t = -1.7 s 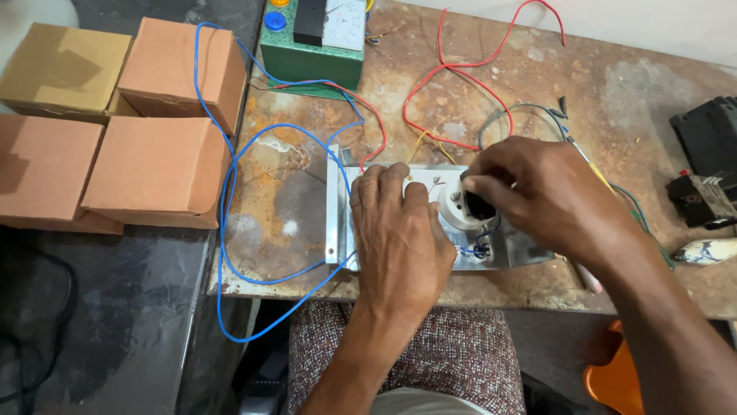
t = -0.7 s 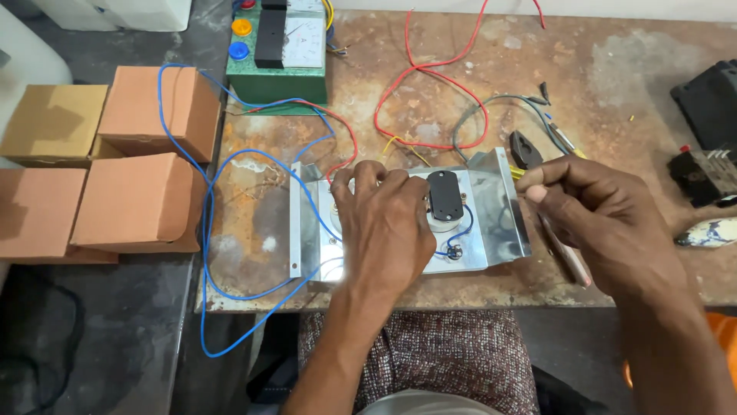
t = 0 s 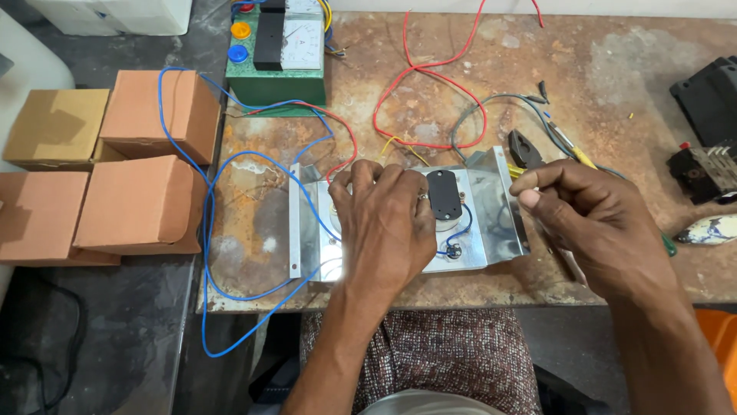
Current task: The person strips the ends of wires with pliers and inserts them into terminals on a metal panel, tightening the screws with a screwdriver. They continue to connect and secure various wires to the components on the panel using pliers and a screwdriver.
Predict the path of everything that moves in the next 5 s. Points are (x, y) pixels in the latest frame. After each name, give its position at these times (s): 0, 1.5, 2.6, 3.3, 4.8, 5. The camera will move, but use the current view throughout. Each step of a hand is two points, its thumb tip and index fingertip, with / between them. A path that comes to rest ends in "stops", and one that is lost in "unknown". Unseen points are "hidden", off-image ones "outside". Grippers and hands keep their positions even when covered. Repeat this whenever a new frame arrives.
left hand: (423, 210)/(422, 190) (411, 210)/(401, 164) (412, 222)/(406, 200) (416, 230)/(407, 198) (416, 236)/(398, 211) (419, 242)/(396, 205)
right hand: (528, 195)/(516, 193) (547, 208)/(544, 201) (501, 193)/(491, 171) (439, 200)/(426, 177) (411, 198)/(412, 187) (414, 189)/(418, 179)

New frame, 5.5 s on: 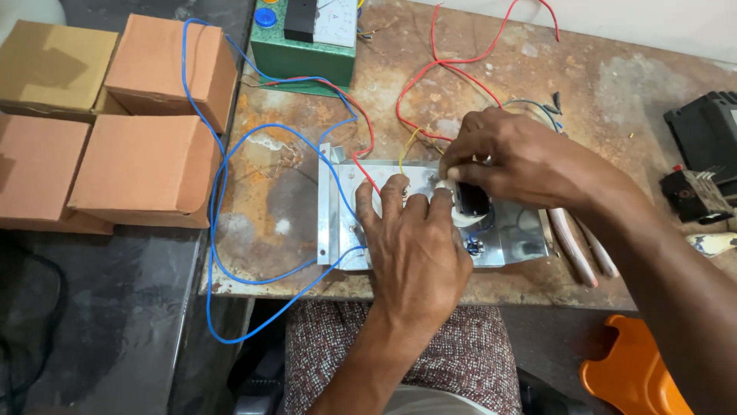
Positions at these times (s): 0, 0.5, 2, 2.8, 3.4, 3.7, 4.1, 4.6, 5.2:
metal panel with components: (431, 216) (434, 217) (432, 214) (446, 206) (446, 208) (444, 211) (444, 211) (444, 215) (438, 214)
left hand: (453, 235)/(441, 192) (453, 233)/(440, 206) (451, 232)/(438, 212) (460, 224)/(464, 195) (457, 219)/(454, 191) (456, 218)/(454, 196) (459, 224)/(458, 194) (459, 221)/(454, 206) (457, 227)/(449, 199)
right hand: (456, 177)/(446, 170) (462, 198)/(443, 182) (518, 159)/(502, 148) (558, 258)/(555, 239) (541, 262)/(532, 239) (536, 264)/(528, 225) (553, 248)/(551, 227) (483, 187)/(474, 174) (467, 185)/(467, 181)

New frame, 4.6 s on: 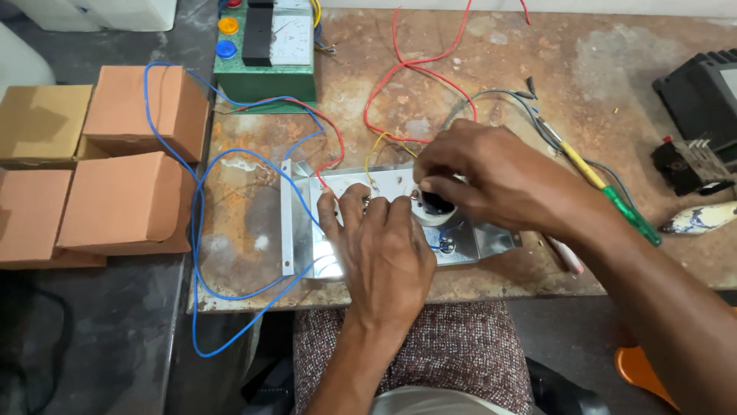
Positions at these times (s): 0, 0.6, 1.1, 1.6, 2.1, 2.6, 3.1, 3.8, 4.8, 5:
small metal nut: hidden hidden hidden hidden hidden hidden (482, 171) (447, 183) (408, 192) hidden
right hand: (430, 186)/(423, 173) (418, 186)/(420, 181) (420, 198)/(420, 184) (413, 194)/(414, 180) (560, 203)/(557, 194) (514, 255)/(516, 231) (503, 180)/(489, 162) (461, 178)/(448, 180) (417, 199)/(418, 177) (415, 200)/(420, 181)

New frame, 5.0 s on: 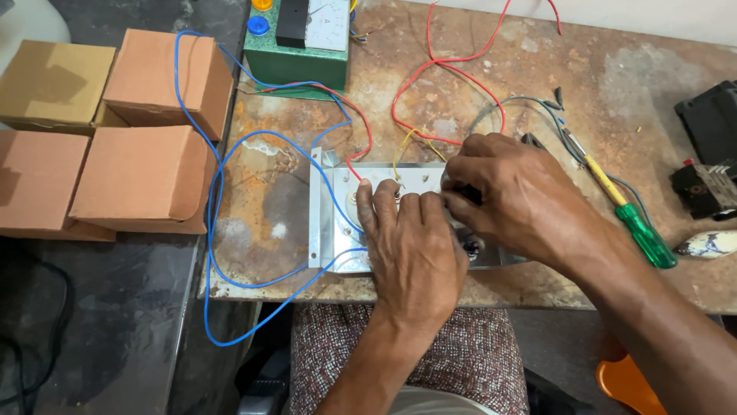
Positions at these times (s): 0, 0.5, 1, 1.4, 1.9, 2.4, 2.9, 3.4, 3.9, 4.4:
left hand: (445, 228)/(433, 203) (443, 223)/(435, 206) (442, 227)/(426, 184) (441, 227)/(422, 178) (442, 228)/(422, 178) (444, 228)/(425, 179) (444, 229)/(424, 179) (442, 225)/(424, 178) (445, 229)/(423, 179) (445, 230)/(420, 174)

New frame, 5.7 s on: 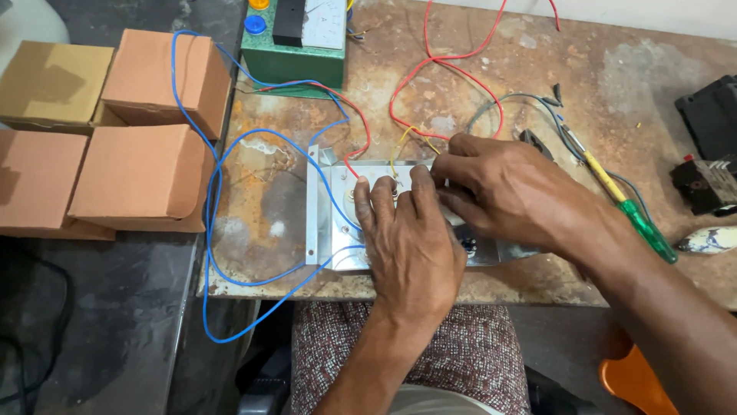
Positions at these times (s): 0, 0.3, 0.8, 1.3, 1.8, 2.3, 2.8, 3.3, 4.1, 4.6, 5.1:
left hand: (443, 226)/(417, 164) (443, 224)/(419, 162) (446, 228)/(418, 162) (438, 216)/(416, 158) (439, 219)/(418, 161) (444, 223)/(420, 162) (439, 221)/(427, 178) (432, 213)/(436, 190) (438, 202)/(443, 176) (437, 194)/(443, 190) (440, 200)/(443, 182)
right hand: (442, 197)/(437, 172) (441, 196)/(440, 175) (440, 195)/(437, 171) (443, 194)/(444, 174) (440, 192)/(451, 177) (436, 189)/(444, 168) (446, 160)/(457, 151) (457, 269)/(460, 235) (450, 274)/(458, 251) (445, 268)/(453, 235) (448, 274)/(447, 246)

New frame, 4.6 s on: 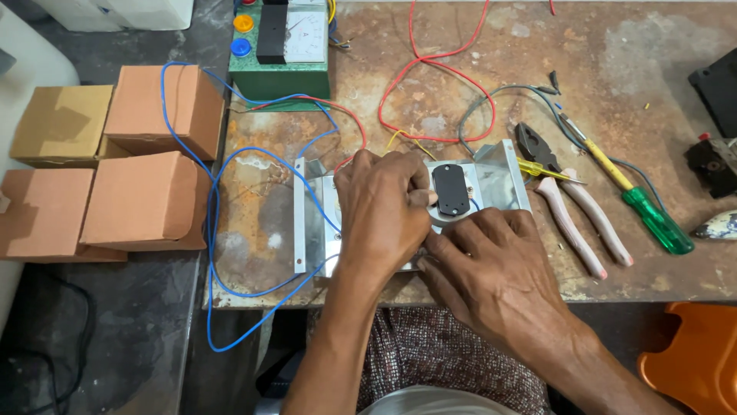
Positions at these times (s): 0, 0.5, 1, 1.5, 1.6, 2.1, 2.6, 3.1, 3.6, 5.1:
right hand: (426, 270)/(432, 236) (429, 276)/(426, 248) (427, 276)/(426, 252) (429, 277)/(425, 252) (427, 276)/(426, 252) (428, 278)/(425, 251) (428, 279)/(421, 245) (428, 279)/(424, 243) (429, 278)/(426, 243) (553, 212)/(585, 181)

